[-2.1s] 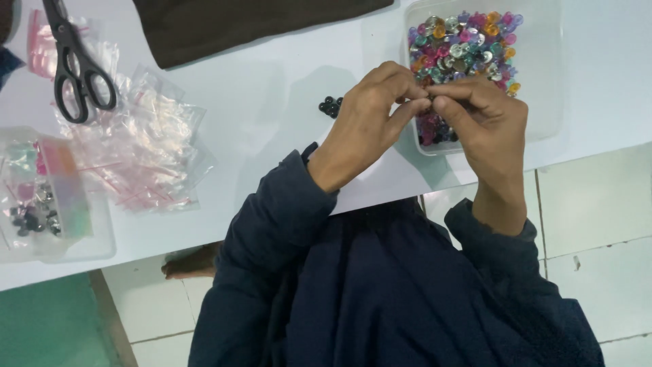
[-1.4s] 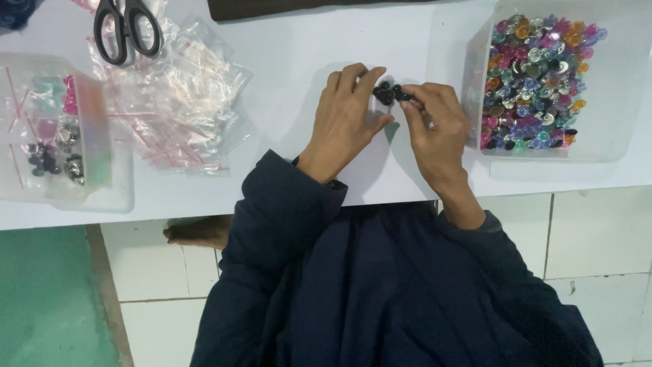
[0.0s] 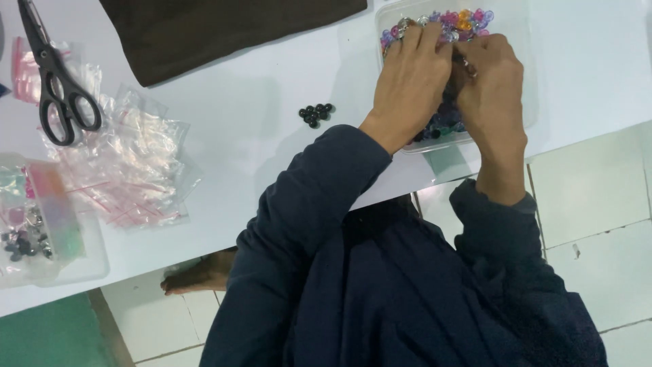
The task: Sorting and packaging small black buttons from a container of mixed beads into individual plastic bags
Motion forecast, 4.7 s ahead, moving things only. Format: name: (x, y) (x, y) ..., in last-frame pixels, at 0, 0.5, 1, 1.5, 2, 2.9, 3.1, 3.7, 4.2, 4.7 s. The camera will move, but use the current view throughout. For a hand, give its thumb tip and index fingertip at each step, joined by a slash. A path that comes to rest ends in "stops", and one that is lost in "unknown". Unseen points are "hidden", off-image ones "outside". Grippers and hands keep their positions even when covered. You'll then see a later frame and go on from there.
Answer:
left hand: (430, 64)/(441, 53) (414, 72)/(430, 63) (409, 75)/(421, 68) (431, 77)/(431, 79) (392, 104)/(389, 107) (316, 129)/(307, 100) (316, 127)/(310, 103) (406, 90)/(407, 81) (410, 96)/(409, 85) (348, 126)/(336, 130)
right hand: (457, 65)/(449, 54) (450, 63)/(447, 60) (454, 82)/(443, 72) (447, 73)/(446, 63) (393, 103)/(398, 73) (327, 117)/(320, 106) (323, 124)/(316, 109) (428, 90)/(425, 91) (424, 91)/(420, 83) (345, 120)/(348, 119)

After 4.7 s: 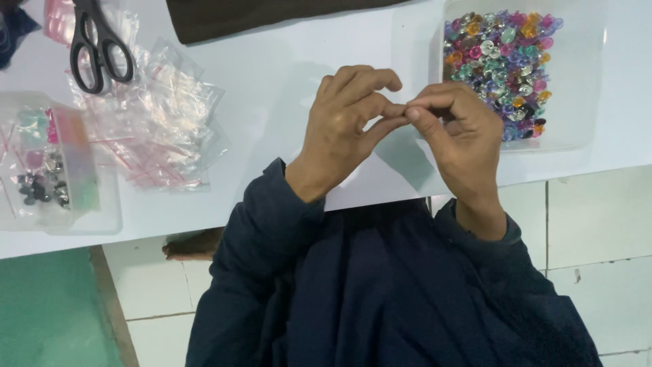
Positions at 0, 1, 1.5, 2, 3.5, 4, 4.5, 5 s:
small clear zip bag with red seal: hidden hidden hidden hidden hidden hidden (151, 183) (243, 162)
left hand: (411, 114)/(397, 117) (354, 114)/(345, 81) (350, 124)/(346, 86) (349, 110)/(346, 91) (232, 159)/(221, 144) (138, 195)/(130, 188) (146, 196)/(144, 191) (229, 174)/(231, 159)
right hand: (409, 107)/(412, 106) (366, 112)/(368, 82) (357, 122)/(363, 77) (353, 106)/(352, 83) (244, 159)/(230, 151) (147, 157)/(127, 144) (148, 165)/(147, 167) (280, 175)/(274, 174)

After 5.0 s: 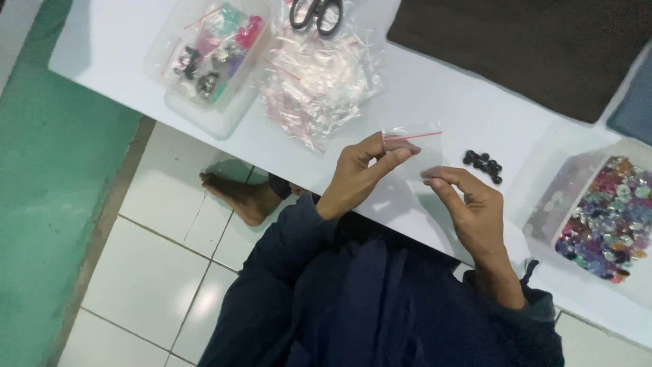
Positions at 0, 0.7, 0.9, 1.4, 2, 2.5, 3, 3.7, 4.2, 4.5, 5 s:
small clear zip bag with red seal: (416, 153) (474, 184) (467, 181) (466, 182) (460, 187) (473, 136) (475, 148) (470, 148) (458, 140) (460, 138) (463, 152)
left hand: (408, 155)/(415, 145) (457, 181)/(460, 179) (457, 179)/(456, 177) (467, 200)/(468, 173) (468, 211)/(481, 169) (488, 158)/(493, 119) (491, 167)/(497, 132) (481, 163)/(482, 129) (476, 161)/(474, 122) (480, 161)/(476, 118) (477, 172)/(475, 136)
right hand: (431, 181)/(425, 177) (483, 187)/(491, 178) (473, 189)/(487, 182) (462, 197)/(469, 197) (490, 207)/(488, 203) (496, 153)/(500, 151) (512, 146)/(518, 140) (484, 162)/(495, 156) (507, 151)/(508, 144) (486, 155)/(490, 146) (490, 155)/(495, 143)

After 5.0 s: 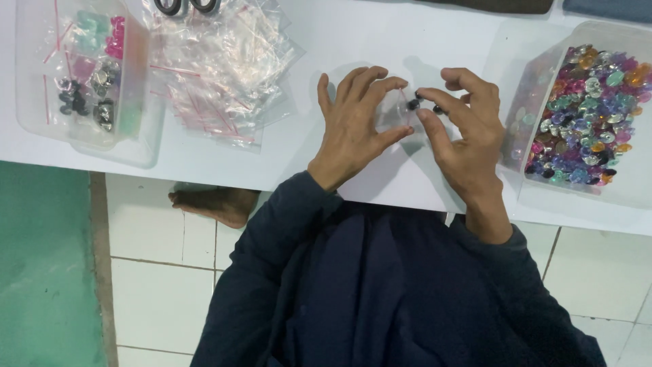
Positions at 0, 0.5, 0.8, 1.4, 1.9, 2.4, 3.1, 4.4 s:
small clear zip bag with red seal: (395, 109) (376, 95) (395, 110) (350, 71) (395, 108) (369, 81) (392, 102) (374, 77)
bunch of small black buttons: (435, 107) (435, 107) (435, 107) (435, 107) (435, 107) (435, 107) (388, 114) (386, 97)
left hand: (415, 128)/(403, 86) (405, 111)/(384, 62) (416, 128)/(404, 86) (384, 86)/(351, 41) (418, 124)/(404, 82) (397, 97)/(368, 53) (416, 117)/(399, 76) (399, 91)/(371, 48)
right hand: (421, 106)/(422, 91) (423, 97)/(418, 88) (424, 101)/(427, 90) (412, 107)/(416, 96) (423, 106)/(429, 91) (437, 97)/(454, 94) (452, 95)/(452, 86) (442, 112)/(453, 93)

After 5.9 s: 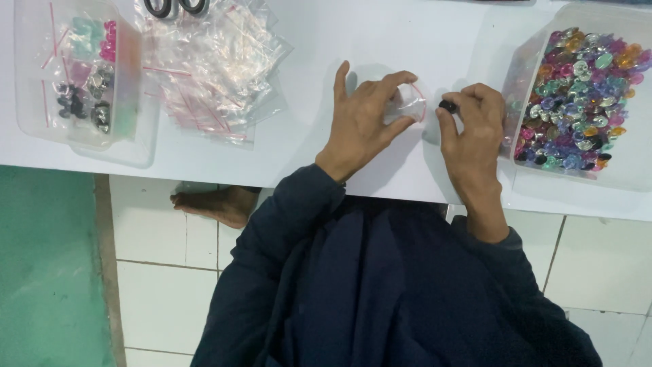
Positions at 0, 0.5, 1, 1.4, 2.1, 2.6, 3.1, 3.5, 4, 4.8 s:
small clear zip bag with red seal: (406, 104) (401, 96) (406, 101) (405, 99) (411, 90) (429, 73) (431, 73) (433, 69) (443, 72) (444, 77)
bunch of small black buttons: hidden (384, 111) (389, 114) (391, 112) (399, 109) (415, 96) (409, 96) (408, 97) (407, 96) (405, 103)
left hand: (416, 116)/(413, 82) (418, 104)/(406, 61) (415, 112)/(410, 75) (416, 104)/(410, 72) (403, 96)/(399, 99) (418, 97)/(420, 79) (411, 88)/(412, 90) (415, 107)/(416, 99) (417, 111)/(420, 89) (417, 114)/(406, 121)
right hand: (443, 107)/(448, 95) (450, 104)/(446, 88) (444, 106)/(439, 93) (427, 102)/(432, 83) (432, 77)/(449, 47) (422, 83)/(434, 61) (421, 88)/(424, 87) (429, 88)/(433, 90) (430, 89)/(432, 92) (419, 95)/(421, 91)

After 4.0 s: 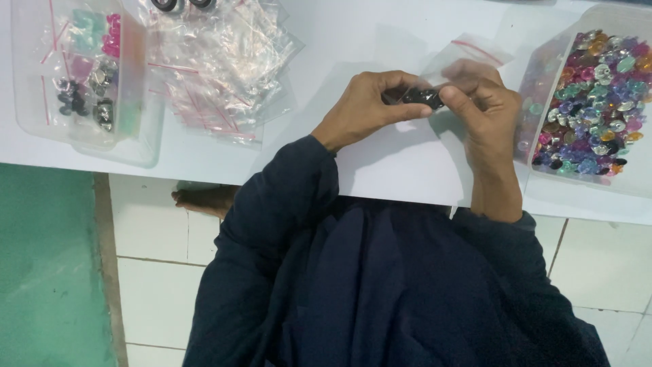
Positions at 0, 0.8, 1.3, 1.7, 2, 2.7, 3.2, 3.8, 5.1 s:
small clear zip bag with red seal: (456, 73) (457, 78) (449, 71) (437, 76) (432, 78) (430, 82) (421, 87) (437, 81) (429, 91)
bunch of small black buttons: (418, 97) (416, 104) (413, 94) (414, 100) (409, 102) (406, 103) (407, 105) (418, 102) (409, 107)
left hand: (429, 113)/(432, 89) (428, 116)/(416, 122) (424, 98)/(428, 93) (419, 90)/(416, 98) (416, 98)/(408, 102) (414, 101)/(408, 92) (409, 102)/(398, 98) (405, 86)/(398, 79) (423, 105)/(410, 112)
right hand: (443, 90)/(444, 93) (431, 97)/(432, 92) (438, 89)/(440, 94) (430, 92)/(433, 98) (419, 101)/(424, 93) (421, 102)/(425, 95) (425, 100)/(429, 92) (430, 97)/(438, 90) (418, 101)/(422, 91)

